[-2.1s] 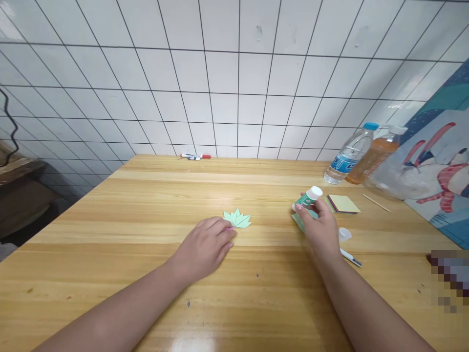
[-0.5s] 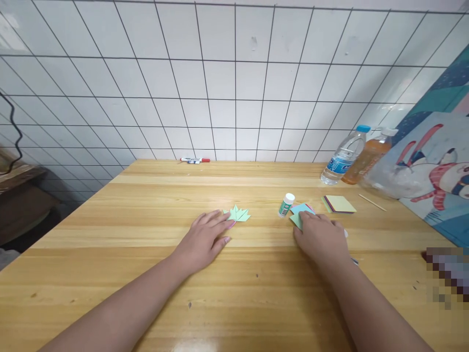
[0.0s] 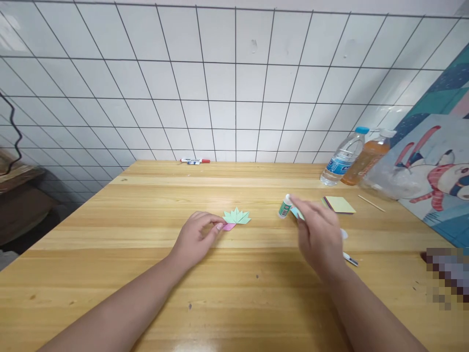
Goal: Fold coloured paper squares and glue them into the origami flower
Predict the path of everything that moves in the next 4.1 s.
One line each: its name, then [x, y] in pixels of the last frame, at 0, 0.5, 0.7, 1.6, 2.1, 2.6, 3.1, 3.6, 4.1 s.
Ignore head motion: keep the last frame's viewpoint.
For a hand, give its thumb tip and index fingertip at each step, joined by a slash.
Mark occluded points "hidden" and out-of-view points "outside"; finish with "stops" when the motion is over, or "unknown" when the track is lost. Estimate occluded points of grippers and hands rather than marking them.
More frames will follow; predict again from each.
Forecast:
light green paper square: [298, 213] [244, 263] [243, 254] [243, 240] [243, 244] [244, 248] stops
left hand: [223, 225]/[227, 225] [240, 252]/[245, 254] [243, 256]/[240, 255] [239, 244]/[239, 249] [245, 266]/[251, 249] [247, 257]/[247, 264] [247, 257]/[245, 265] [247, 258]/[245, 266] [246, 259]/[243, 269]
right hand: [300, 218]/[289, 199] [256, 259]/[249, 266] [263, 249]/[251, 254] [255, 249]/[253, 252] [254, 247]/[253, 248] [252, 247]/[252, 250] [251, 247]/[251, 249] [249, 250]/[245, 239] [248, 247]/[253, 253]

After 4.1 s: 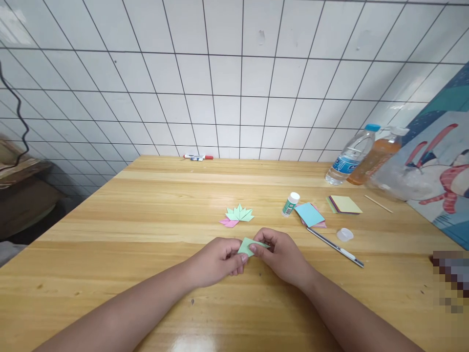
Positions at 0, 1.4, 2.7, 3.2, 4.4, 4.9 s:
light green paper square: [249, 246] [250, 237] [251, 260] [246, 247] [248, 239] [238, 245]
left hand: [249, 255]/[245, 266] [249, 247]/[244, 257] [252, 264]/[251, 259] [245, 244]/[241, 244] [245, 252]/[248, 243] [237, 235]/[238, 223]
right hand: [251, 244]/[256, 250] [258, 239]/[251, 225] [265, 257]/[254, 265] [265, 257]/[254, 252] [268, 247]/[256, 246] [259, 255]/[241, 254]

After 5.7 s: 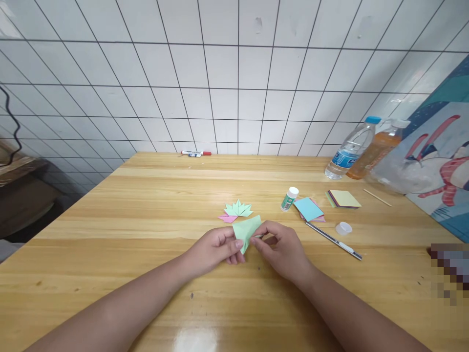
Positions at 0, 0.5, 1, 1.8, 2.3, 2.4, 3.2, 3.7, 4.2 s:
light green paper square: [246, 232] [247, 227] [249, 232] [249, 245] [251, 254] [248, 263] [245, 232] [240, 232] [244, 234]
left hand: [246, 242]/[246, 250] [248, 243]/[248, 249] [240, 232]/[242, 245] [247, 243]/[243, 250] [249, 254]/[249, 256] [248, 252]/[250, 254] [242, 240]/[245, 228] [243, 245]/[243, 251] [248, 247]/[249, 251]
right hand: [254, 237]/[253, 241] [254, 236]/[253, 238] [265, 245]/[254, 250] [255, 235]/[256, 235] [254, 245]/[242, 232] [253, 248]/[240, 235] [250, 248]/[245, 248] [252, 248]/[243, 243] [252, 243]/[251, 246]

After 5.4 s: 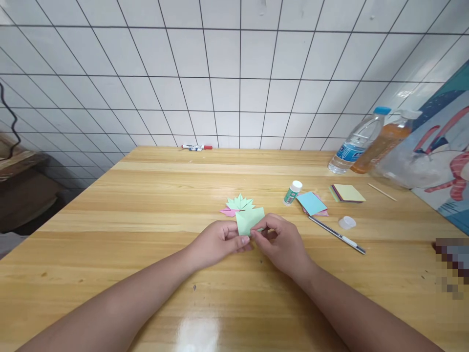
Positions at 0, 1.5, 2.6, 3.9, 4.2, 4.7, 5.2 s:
light green paper square: [249, 220] [249, 222] [258, 211] [255, 218] [258, 221] [254, 230] [256, 237]
left hand: [252, 238]/[253, 241] [251, 236]/[252, 244] [250, 238]/[248, 247] [249, 234]/[246, 247] [244, 222]/[241, 234] [248, 228]/[244, 238] [245, 223]/[244, 236]
right hand: [255, 232]/[254, 236] [248, 235]/[247, 223] [264, 212]/[264, 229] [253, 229]/[250, 226] [254, 228]/[256, 232] [250, 232]/[254, 234] [250, 232]/[259, 243]

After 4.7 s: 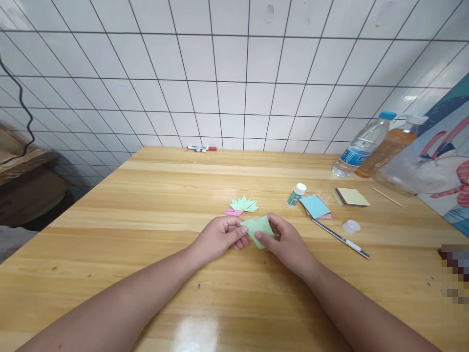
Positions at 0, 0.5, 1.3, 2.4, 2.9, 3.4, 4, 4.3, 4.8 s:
light green paper square: [258, 231] [260, 238] [257, 237] [249, 243] stops
left hand: [253, 229]/[249, 239] [249, 224]/[249, 236] [256, 245]/[254, 238] [241, 236]/[248, 236] [240, 237]/[249, 237] [240, 238]/[248, 237] [243, 238]/[251, 231] [251, 233]/[243, 246] [248, 230]/[240, 245]
right hand: [255, 233]/[259, 235] [255, 233]/[263, 244] [258, 226]/[259, 230] [259, 225]/[258, 228] [258, 225]/[255, 232] [259, 223]/[254, 230] [259, 226]/[259, 236] [258, 227]/[256, 235] [263, 218]/[253, 225]

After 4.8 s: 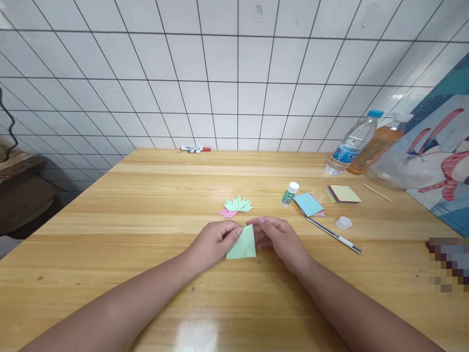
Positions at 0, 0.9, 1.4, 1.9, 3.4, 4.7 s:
light green paper square: [243, 244] [247, 250] [247, 251] [245, 252] [256, 248] [251, 254]
left hand: [242, 230]/[234, 246] [243, 236]/[243, 243] [244, 230]/[243, 241] [244, 231]/[241, 240] [248, 239]/[242, 255] [244, 248]/[231, 256]
right hand: [256, 217]/[247, 226] [250, 228]/[248, 232] [248, 231]/[247, 236] [246, 232]/[247, 238] [254, 220]/[256, 227] [244, 237]/[247, 244]

